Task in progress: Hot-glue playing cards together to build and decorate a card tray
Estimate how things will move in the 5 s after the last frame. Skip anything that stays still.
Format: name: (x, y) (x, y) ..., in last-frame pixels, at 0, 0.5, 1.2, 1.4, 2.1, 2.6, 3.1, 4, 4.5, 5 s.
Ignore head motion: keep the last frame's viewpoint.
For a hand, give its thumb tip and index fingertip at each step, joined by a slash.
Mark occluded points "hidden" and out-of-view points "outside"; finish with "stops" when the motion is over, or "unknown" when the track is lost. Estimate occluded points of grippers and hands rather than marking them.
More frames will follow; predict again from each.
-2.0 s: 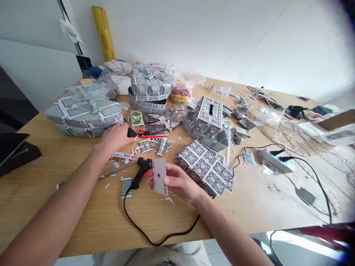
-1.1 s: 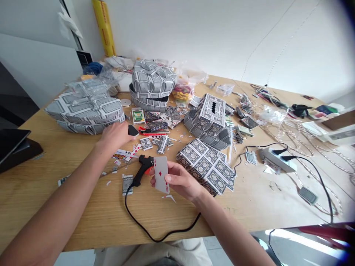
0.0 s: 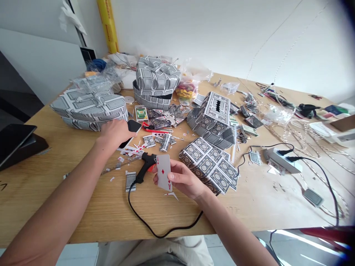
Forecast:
ace of diamonds card: (164, 172) (164, 172) (163, 173) (162, 173) (163, 173) (163, 173) (165, 174) (163, 167) (165, 166) (170, 161)
right hand: (167, 176)/(157, 171) (167, 176)/(156, 171) (166, 176)/(156, 172) (165, 176)/(157, 172) (166, 177)/(157, 172) (166, 177)/(157, 171) (168, 178)/(157, 170) (169, 166)/(159, 160) (170, 166)/(161, 158) (176, 163)/(166, 153)

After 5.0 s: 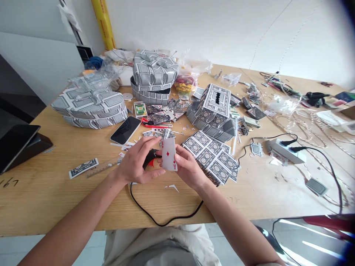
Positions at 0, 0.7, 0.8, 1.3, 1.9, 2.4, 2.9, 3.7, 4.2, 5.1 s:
ace of diamonds card: (169, 154) (162, 159) (162, 159) (162, 160) (162, 160) (160, 158) (160, 158) (161, 157) (159, 156) (167, 172)
black patterned playing card: hidden hidden hidden hidden hidden hidden hidden hidden (166, 157) (191, 183)
left hand: (164, 172)/(162, 139) (166, 177)/(165, 140) (166, 177)/(165, 141) (167, 178)/(166, 142) (168, 180)/(167, 142) (165, 175)/(164, 140) (166, 175)/(165, 139) (166, 174)/(164, 139) (163, 173)/(160, 137) (151, 148)/(152, 150)
right hand: (173, 156)/(165, 147) (166, 162)/(159, 152) (166, 161)/(159, 152) (165, 161)/(158, 153) (166, 161)/(159, 153) (165, 162)/(156, 156) (164, 162)/(154, 159) (165, 161)/(155, 159) (167, 159)/(156, 156) (192, 192)/(190, 172)

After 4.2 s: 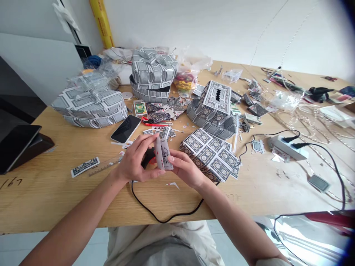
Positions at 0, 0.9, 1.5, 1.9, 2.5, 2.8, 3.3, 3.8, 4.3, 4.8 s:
ace of diamonds card: (159, 154) (167, 171) stops
black patterned playing card: (166, 154) (191, 183) (179, 186) (178, 183) stops
left hand: (164, 170)/(160, 134) (151, 146)/(152, 147) (130, 173)/(131, 170) (131, 175)/(128, 168) (131, 134)/(122, 129) (134, 133)/(124, 123) (132, 131)/(122, 122) (130, 130)/(123, 122) (131, 131)/(129, 135) (130, 175)/(130, 161)
right hand: (167, 156)/(156, 154) (192, 188)/(191, 169) (180, 193)/(176, 175) (177, 190)/(175, 174) stops

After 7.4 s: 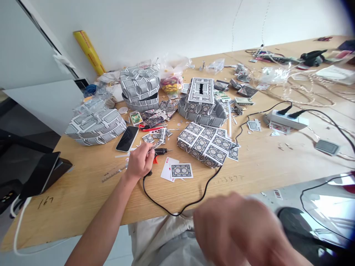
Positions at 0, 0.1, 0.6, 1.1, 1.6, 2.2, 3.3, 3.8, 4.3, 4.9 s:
narrow card strip with red diamonds and patterned back: hidden hidden (158, 144) (176, 124) (181, 122) (169, 134) (166, 139) stops
black hot glue gun with red trigger: (156, 153) (156, 153) (156, 153) (156, 153) (140, 131) (142, 133) (143, 139) stops
left hand: (153, 150)/(156, 148) (155, 151)/(158, 149) (153, 150)/(150, 143) (156, 165)/(142, 169) (144, 144)/(142, 148) (145, 143)/(146, 143) (149, 145)/(149, 149) (151, 145)/(150, 150) (149, 144)/(150, 149) (146, 142)/(148, 148)
right hand: (196, 247)/(196, 231) (176, 181)/(173, 171) (160, 144)/(160, 144) (175, 128)/(176, 130) (180, 126)/(178, 125) (167, 135)/(168, 137) (164, 143)/(166, 133) stops

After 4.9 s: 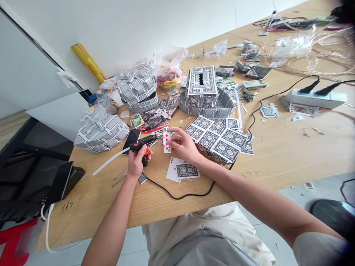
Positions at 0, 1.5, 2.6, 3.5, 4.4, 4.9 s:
narrow card strip with red diamonds and patterned back: (167, 142) (168, 144) (164, 150) stops
rectangular playing-card tray: (215, 140) (215, 140) (215, 140) (208, 139) (216, 131) (206, 136)
left hand: (146, 145)/(150, 151) (146, 145)/(150, 151) (140, 142)/(149, 149) stops
right hand: (167, 143)/(167, 133) (166, 142)/(168, 138) (179, 176)/(174, 165) (203, 153)/(207, 129) (232, 127)/(207, 130) (218, 129)/(210, 129)

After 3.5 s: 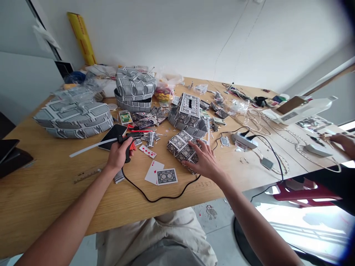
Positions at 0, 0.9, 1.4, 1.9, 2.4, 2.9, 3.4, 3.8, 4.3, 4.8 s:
black patterned playing card: (167, 177) (167, 177) (167, 177) (167, 177) (167, 177) (165, 186) (177, 138) (177, 146) (175, 144) (173, 145)
black hot glue gun with red trigger: (128, 140) (125, 138) (126, 138) (126, 139) (127, 139) (128, 142) (128, 139) (133, 143) (137, 154) (140, 153)
rectangular playing-card tray: (186, 150) (197, 144) (187, 147) (184, 147) (179, 148) stops
left hand: (133, 137)/(134, 147) (131, 136)/(133, 147) (131, 137)/(133, 146) (131, 137)/(132, 147) (132, 138)/(134, 149) (134, 139)/(135, 150) (133, 139)/(134, 149) (140, 143)/(139, 154) (145, 154)/(142, 164) (146, 154)/(143, 164)
right hand: (182, 160)/(188, 142) (210, 143)/(190, 141) (197, 143)/(192, 142) (195, 140)/(190, 143) (174, 168)/(169, 164) (160, 190)/(156, 176) (173, 134)/(178, 135) (175, 147)/(174, 143) (173, 146)/(174, 141) (171, 147)/(169, 143)

